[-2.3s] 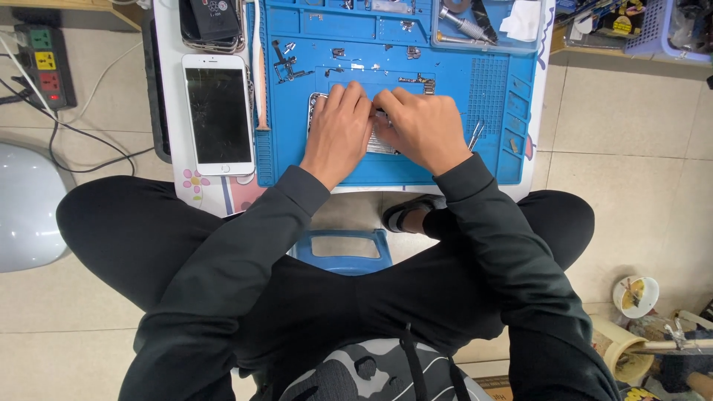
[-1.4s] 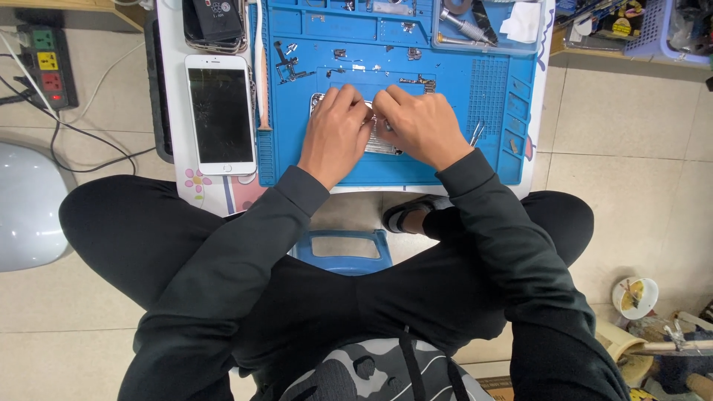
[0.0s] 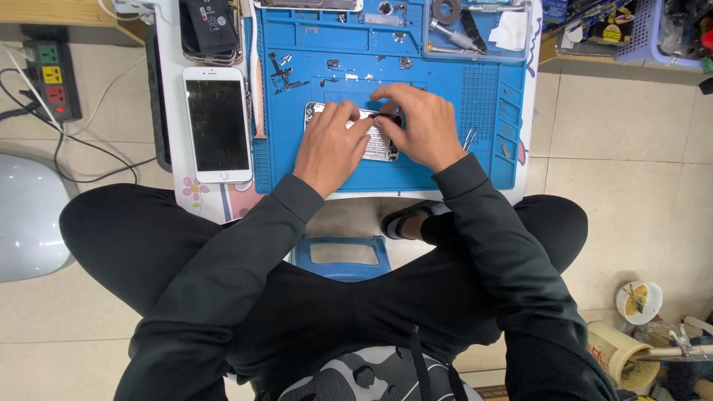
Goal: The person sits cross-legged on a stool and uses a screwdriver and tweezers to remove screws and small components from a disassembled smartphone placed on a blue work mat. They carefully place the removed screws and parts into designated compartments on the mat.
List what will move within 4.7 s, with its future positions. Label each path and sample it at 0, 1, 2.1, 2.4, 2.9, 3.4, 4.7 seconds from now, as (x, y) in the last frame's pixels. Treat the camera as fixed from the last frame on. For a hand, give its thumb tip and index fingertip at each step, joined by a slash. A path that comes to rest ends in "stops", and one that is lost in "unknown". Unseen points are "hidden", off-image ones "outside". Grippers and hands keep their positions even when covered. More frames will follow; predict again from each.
left hand: (365, 134)/(366, 125) (370, 137)/(371, 115) (369, 136)/(373, 126) (368, 135)/(374, 125) (365, 138)/(378, 108) (367, 137)/(361, 123) (368, 133)/(368, 116)
right hand: (380, 118)/(373, 98) (386, 125)/(384, 110) (386, 119)/(390, 111) (383, 119)/(389, 114) (377, 120)/(387, 113) (372, 119)/(387, 115) (505, 33)/(490, 50)

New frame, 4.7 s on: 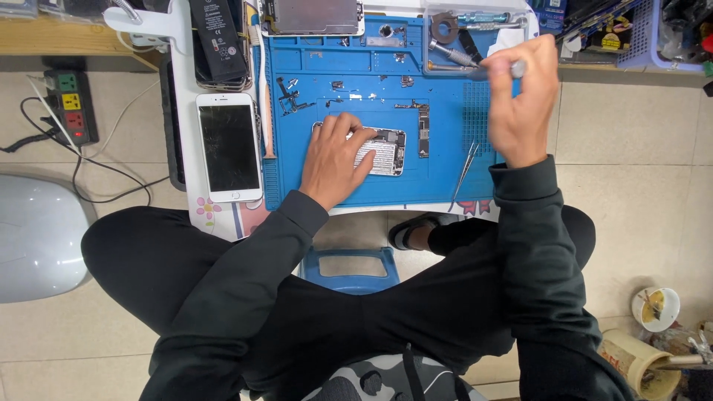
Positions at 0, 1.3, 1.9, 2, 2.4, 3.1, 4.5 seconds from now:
metal tweezers: (463, 175) (463, 175) (480, 178) (483, 176) (506, 160) (493, 116) (496, 110)
gray precision screwdriver: (494, 71) (475, 51) stops
left hand: (372, 150)/(372, 133) (370, 149)/(375, 139) (374, 174)/(382, 128) (369, 178)/(381, 130) (372, 175)/(380, 137) (373, 173)/(374, 147) (375, 175)/(376, 151)
right hand: (500, 55)/(486, 69) (466, 162)/(459, 155) (472, 189)/(464, 177) (470, 185)/(464, 176) (487, 149)/(482, 142) (476, 107)/(471, 107) (480, 102)/(476, 101)

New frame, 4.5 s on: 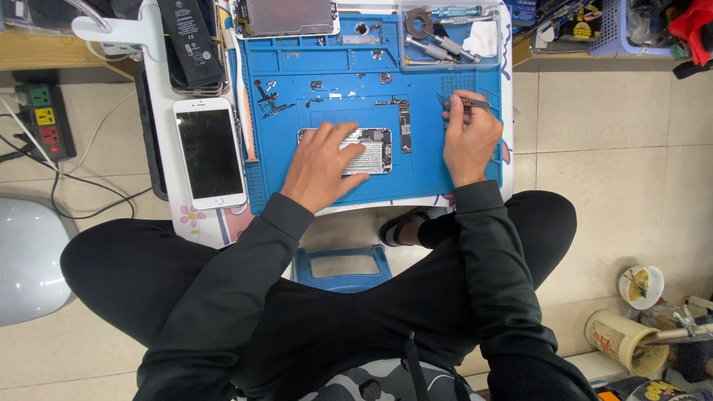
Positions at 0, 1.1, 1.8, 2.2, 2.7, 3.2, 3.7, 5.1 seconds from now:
metal tweezers: (470, 102) (462, 105) (461, 107) (462, 107) (409, 133) (390, 127) stops
left hand: (361, 174)/(361, 150) (361, 174)/(360, 151) (361, 174)/(360, 151) (360, 175)/(360, 150) (361, 179)/(352, 133) stops
right hand: (460, 97)/(456, 96) (454, 100)/(451, 96) (453, 101)/(447, 97) (455, 100)/(450, 97) (393, 133)/(388, 131) (382, 124)/(374, 127) (381, 129)/(375, 131) (380, 130)/(376, 131)

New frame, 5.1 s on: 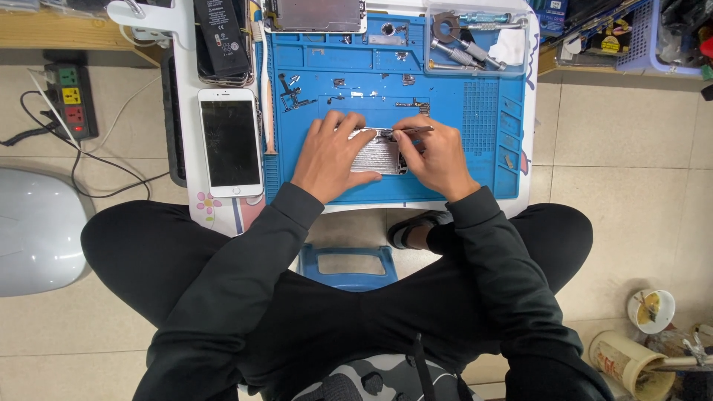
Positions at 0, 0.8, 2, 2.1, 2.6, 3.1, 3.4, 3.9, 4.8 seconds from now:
metal tweezers: (409, 130) (384, 143) (394, 139) (396, 137) (411, 130) (412, 131) (414, 130) (444, 129) (456, 140)
right hand: (399, 130)/(395, 131) (394, 142)/(387, 142) (394, 135)/(388, 135) (399, 134)/(392, 133) (405, 130)/(398, 131) (405, 130)/(397, 133) (405, 130)/(398, 133) (423, 126)/(421, 125) (458, 169)/(451, 140)

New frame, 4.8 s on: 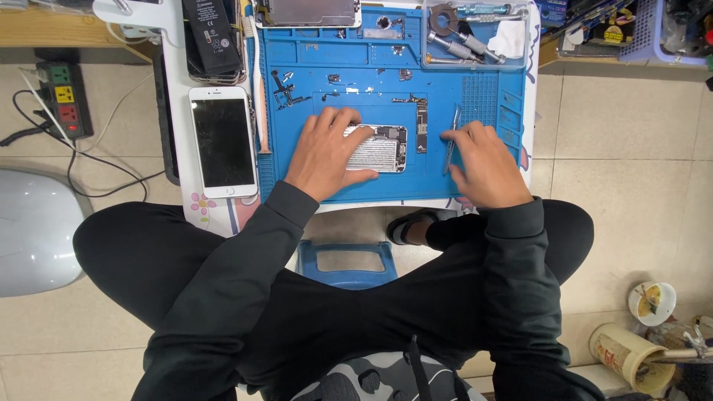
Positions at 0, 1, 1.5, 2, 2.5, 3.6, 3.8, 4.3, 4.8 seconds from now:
gray precision screwdriver: (474, 46) (476, 47) (484, 60) (420, 99) (421, 96) (396, 114) (393, 116) (391, 116) (392, 124)
right hand: (456, 166)/(448, 137) (479, 47)/(488, 39) (475, 59)/(478, 52) (416, 102)/(415, 100) (416, 101)/(416, 101) (391, 114)/(395, 109) (388, 116)/(393, 111) (385, 118)/(391, 112) (379, 123)/(390, 119)

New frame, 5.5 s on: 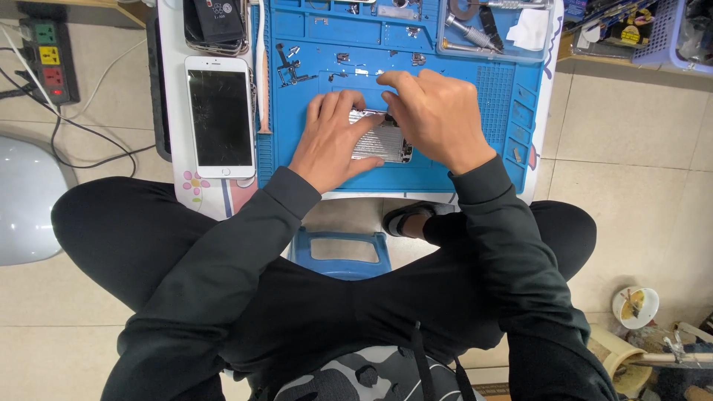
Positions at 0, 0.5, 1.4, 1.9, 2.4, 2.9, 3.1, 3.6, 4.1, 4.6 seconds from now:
gray precision screwdriver: (389, 95) (386, 90) (388, 93) (469, 71) (532, 38) (519, 21) (509, 26) (501, 29) (543, 51) (526, 123)
left hand: (382, 162)/(380, 119) (382, 161)/(381, 118) (382, 161)/(376, 121) (381, 157)/(375, 125) (380, 157)/(385, 119) (384, 158)/(388, 115) (382, 158)/(387, 115) (380, 158)/(386, 117) (380, 158)/(387, 111) (367, 151)/(373, 110)
right hand: (388, 88)/(386, 80) (389, 96)/(386, 83) (394, 88)/(384, 82) (490, 53)/(478, 43) (550, 35)/(545, 27) (537, 23)/(531, 11) (527, 31)/(521, 22) (524, 37)/(514, 27) (551, 47)/(548, 39) (525, 119)/(525, 110)

